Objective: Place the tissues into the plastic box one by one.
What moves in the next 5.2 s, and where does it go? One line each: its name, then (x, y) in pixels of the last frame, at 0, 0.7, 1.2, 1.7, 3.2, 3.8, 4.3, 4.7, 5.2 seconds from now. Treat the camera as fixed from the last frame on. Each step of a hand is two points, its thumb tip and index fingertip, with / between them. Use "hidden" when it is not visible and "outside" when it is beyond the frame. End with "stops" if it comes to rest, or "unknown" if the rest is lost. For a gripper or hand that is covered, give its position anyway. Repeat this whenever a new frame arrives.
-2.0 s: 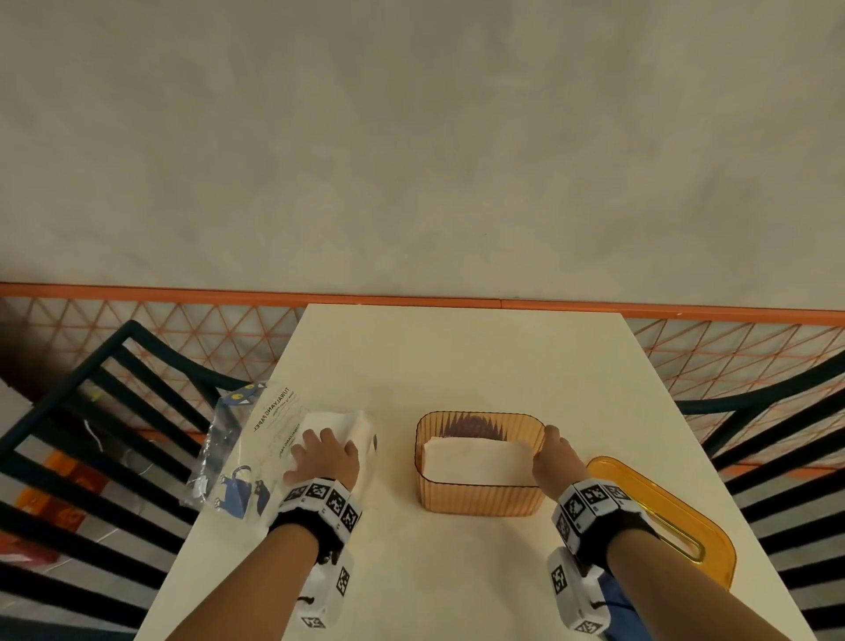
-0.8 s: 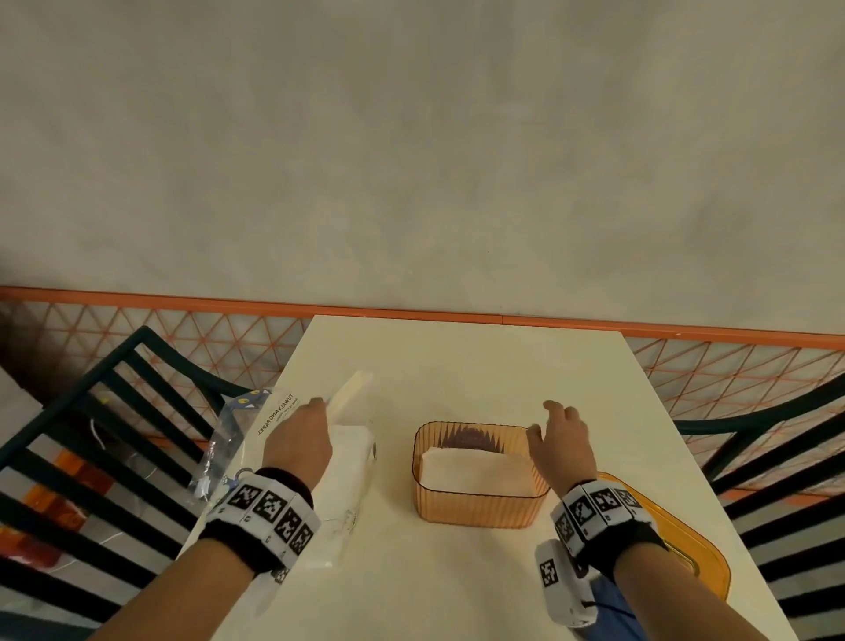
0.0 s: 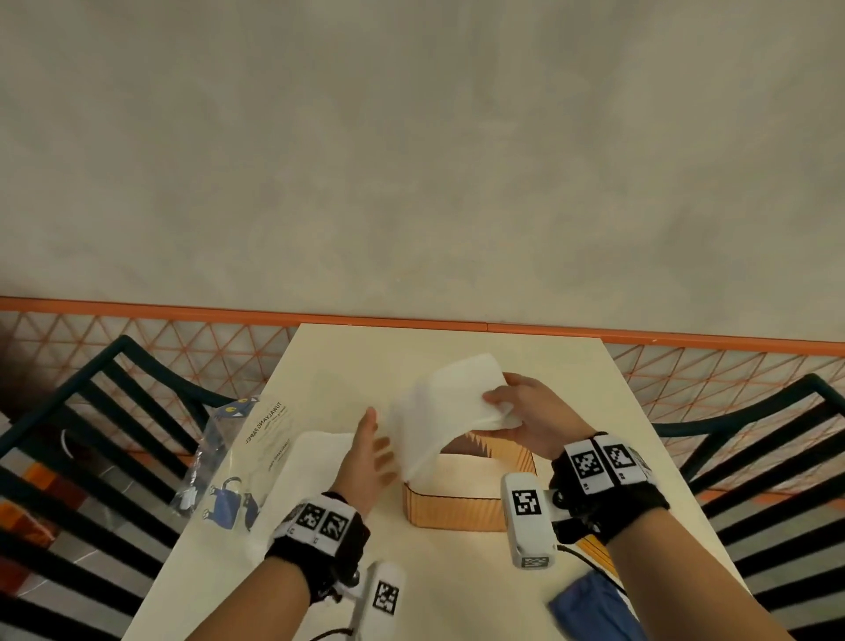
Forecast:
white folded tissue: (446, 407) (463, 425) (474, 444) (469, 455) (463, 473) stops
white folded tissue: (302, 481) (302, 481) (302, 481) (302, 481) (302, 481) (322, 449) (370, 383) (445, 425) (450, 421)
left hand: (377, 410)/(390, 420) (424, 413)/(417, 414) (434, 452)/(420, 437) (431, 449)/(422, 423) (349, 484)/(325, 460) (317, 471)/(313, 449) (343, 392)/(347, 374) (424, 454)/(436, 418) (393, 398)/(417, 408)
right hand: (480, 398)/(471, 384) (511, 428)/(512, 438) (521, 458)/(516, 444) (506, 454)/(513, 438) (530, 466)/(522, 439) (530, 468)/(524, 437) (460, 389)/(450, 409) (464, 417)/(474, 397) (479, 395)/(475, 399)

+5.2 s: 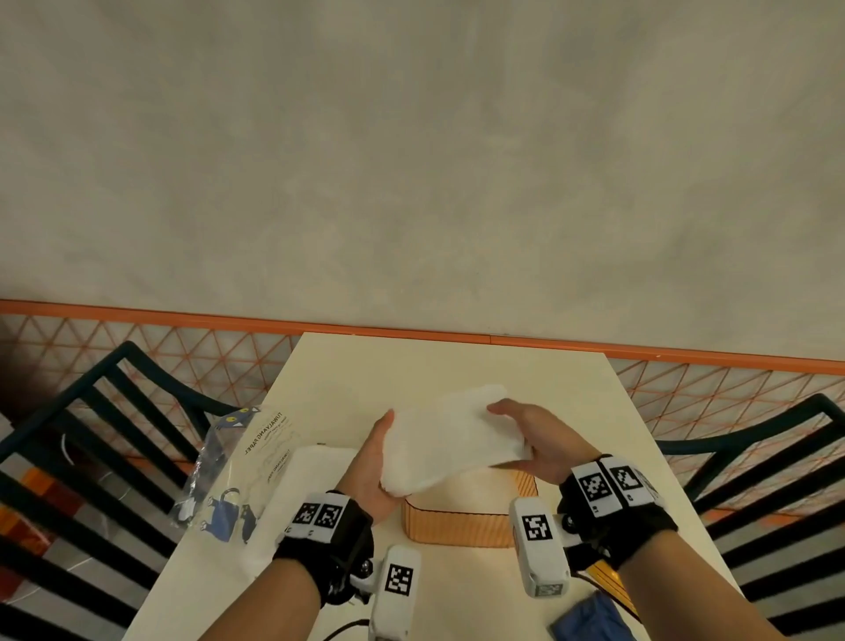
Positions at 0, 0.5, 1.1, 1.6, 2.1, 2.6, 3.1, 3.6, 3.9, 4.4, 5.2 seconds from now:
white folded tissue: (452, 437) (470, 456) (467, 473) (467, 483) stops
white folded tissue: (298, 493) (298, 493) (298, 493) (298, 493) (298, 493) (298, 493) (319, 463) (321, 430) (390, 395) (466, 425) (492, 444)
left hand: (394, 411)/(419, 422) (425, 438)/(424, 445) (424, 463)/(415, 450) (429, 507)/(455, 472) (400, 441)/(410, 427) (341, 489)/(316, 470) (320, 484)/(313, 473) (302, 447)/(300, 429) (362, 413)/(375, 391) (404, 416)/(397, 405) (462, 444)/(453, 425)
right hand: (482, 410)/(477, 414) (509, 449)/(511, 447) (516, 467)/(513, 463) (505, 483)/(480, 464) (499, 473)/(492, 440) (520, 482)/(525, 457) (515, 484)/(525, 457) (511, 468)/(528, 445) (472, 403)/(468, 410) (490, 421)/(486, 395) (517, 440)/(520, 427)

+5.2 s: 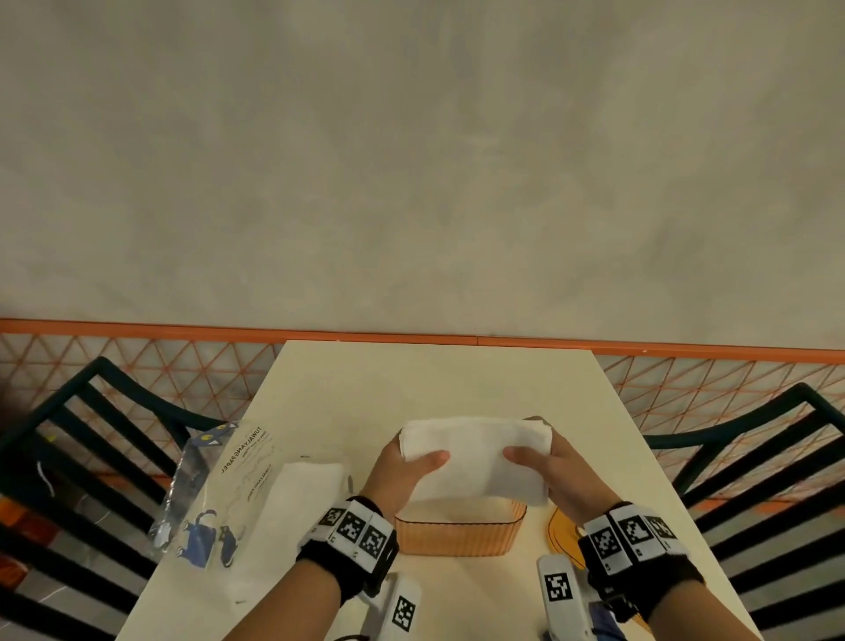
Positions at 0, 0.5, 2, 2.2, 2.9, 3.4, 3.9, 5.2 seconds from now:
white folded tissue: (473, 456) (490, 466) (463, 472) (456, 479) (453, 484) (450, 486) (449, 495) (449, 495)
white folded tissue: (287, 522) (287, 522) (287, 522) (287, 522) (287, 522) (287, 522) (287, 522) (293, 452)
left hand: (447, 454)/(437, 433) (461, 471)/(433, 440) (412, 450)/(403, 459) (407, 462)/(399, 460) (420, 514)/(439, 468) (418, 512)/(439, 470) (326, 497)/(305, 484) (269, 441)/(263, 427)
right hand: (501, 448)/(505, 433) (512, 479)/(515, 461) (502, 449)/(515, 431) (498, 466)/(507, 438) (492, 498)/(460, 465) (488, 493)/(459, 464) (507, 476)/(499, 441) (492, 452)/(512, 423)

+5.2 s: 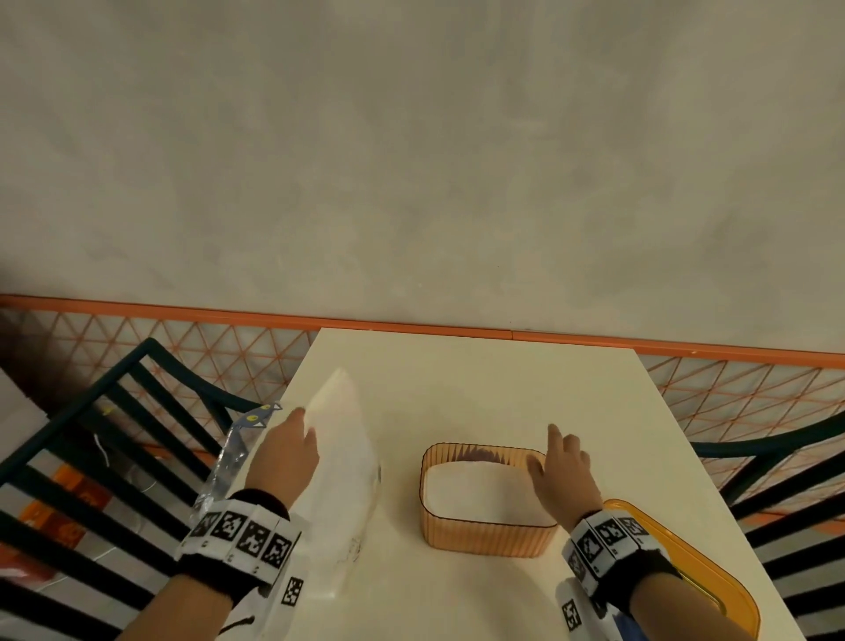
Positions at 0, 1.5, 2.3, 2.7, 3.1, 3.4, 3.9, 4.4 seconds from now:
white folded tissue: (333, 443) (482, 418) (494, 469) (492, 451) (487, 488) (487, 489) (479, 495) (487, 496)
left hand: (307, 428)/(302, 414) (435, 423)/(421, 396) (475, 470)/(460, 447) (466, 448)/(445, 441) (450, 467)/(435, 463) (452, 481)/(452, 445) (441, 502)/(462, 465) (353, 478)/(339, 469)
right hand: (530, 453)/(551, 424) (504, 402)/(499, 402) (525, 477)/(525, 451) (531, 458)/(529, 433) (533, 479)/(547, 444) (525, 488)/(516, 434) (534, 504)/(500, 466) (545, 482)/(555, 447)

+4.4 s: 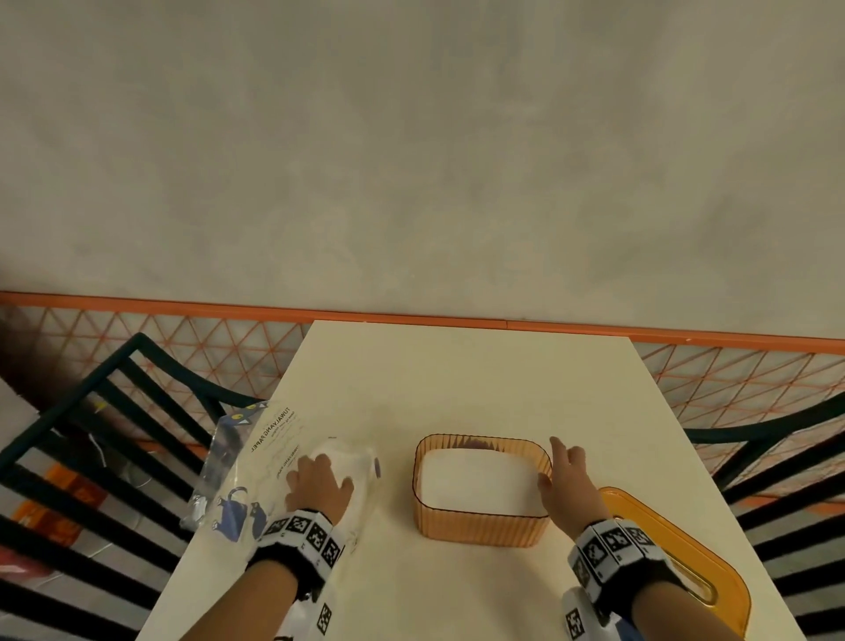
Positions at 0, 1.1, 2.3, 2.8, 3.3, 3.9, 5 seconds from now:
white folded tissue: (335, 465) (326, 468) (462, 427) (480, 446) (482, 475) (475, 486) (480, 479)
left hand: (346, 471)/(332, 463) (321, 490)/(319, 476) (394, 417)/(408, 418) (428, 434)/(432, 430) (431, 455)/(425, 448) (436, 505)/(466, 462) (356, 508)/(324, 486)
right hand: (539, 471)/(549, 436) (534, 474)/(547, 442) (501, 409)/(491, 389) (523, 431)/(517, 419) (533, 467)/(535, 434) (523, 496)/(479, 463) (546, 486)/(542, 433)

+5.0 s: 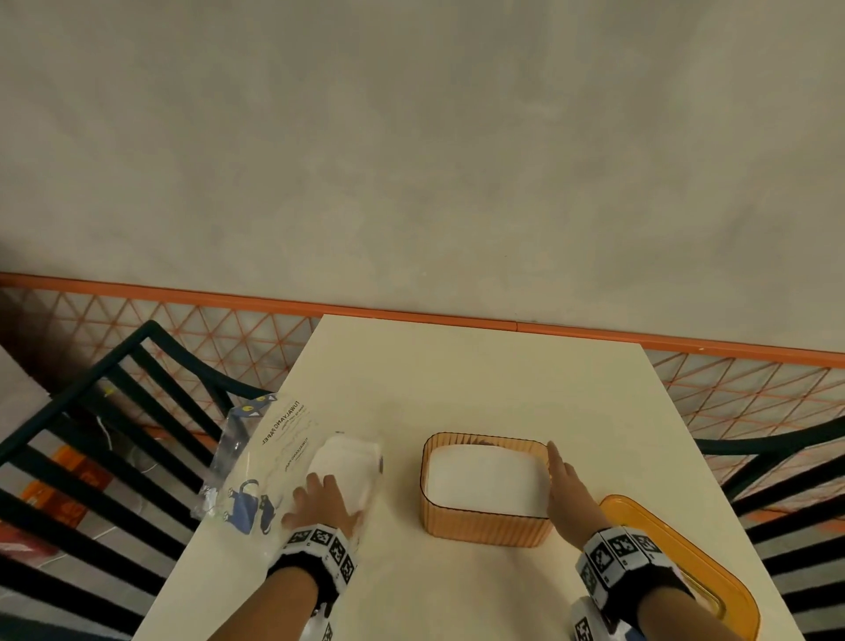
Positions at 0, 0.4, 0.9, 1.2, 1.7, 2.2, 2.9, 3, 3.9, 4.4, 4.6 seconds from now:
white folded tissue: (339, 476) (336, 468) (337, 468) (336, 466) (332, 465) (323, 472) (327, 469) (331, 466) (478, 437) (492, 443) (494, 442)
left hand: (361, 504)/(330, 480) (346, 479)/(330, 482) (345, 493)/(333, 483) (349, 509)/(335, 477) (357, 491)/(336, 473) (335, 482)/(328, 475) (335, 500)/(329, 477) (328, 485)/(317, 457) (425, 419)/(422, 403) (450, 419)/(442, 419) (451, 422)/(441, 421)
right hand: (554, 492)/(551, 437) (554, 491)/(557, 436) (552, 489)/(555, 436) (552, 489)/(555, 435) (553, 492)/(556, 438) (557, 492)/(555, 439) (555, 489)/(552, 439) (554, 486)/(553, 439) (512, 427)/(494, 413) (531, 424)/(520, 422) (543, 437)/(543, 445)

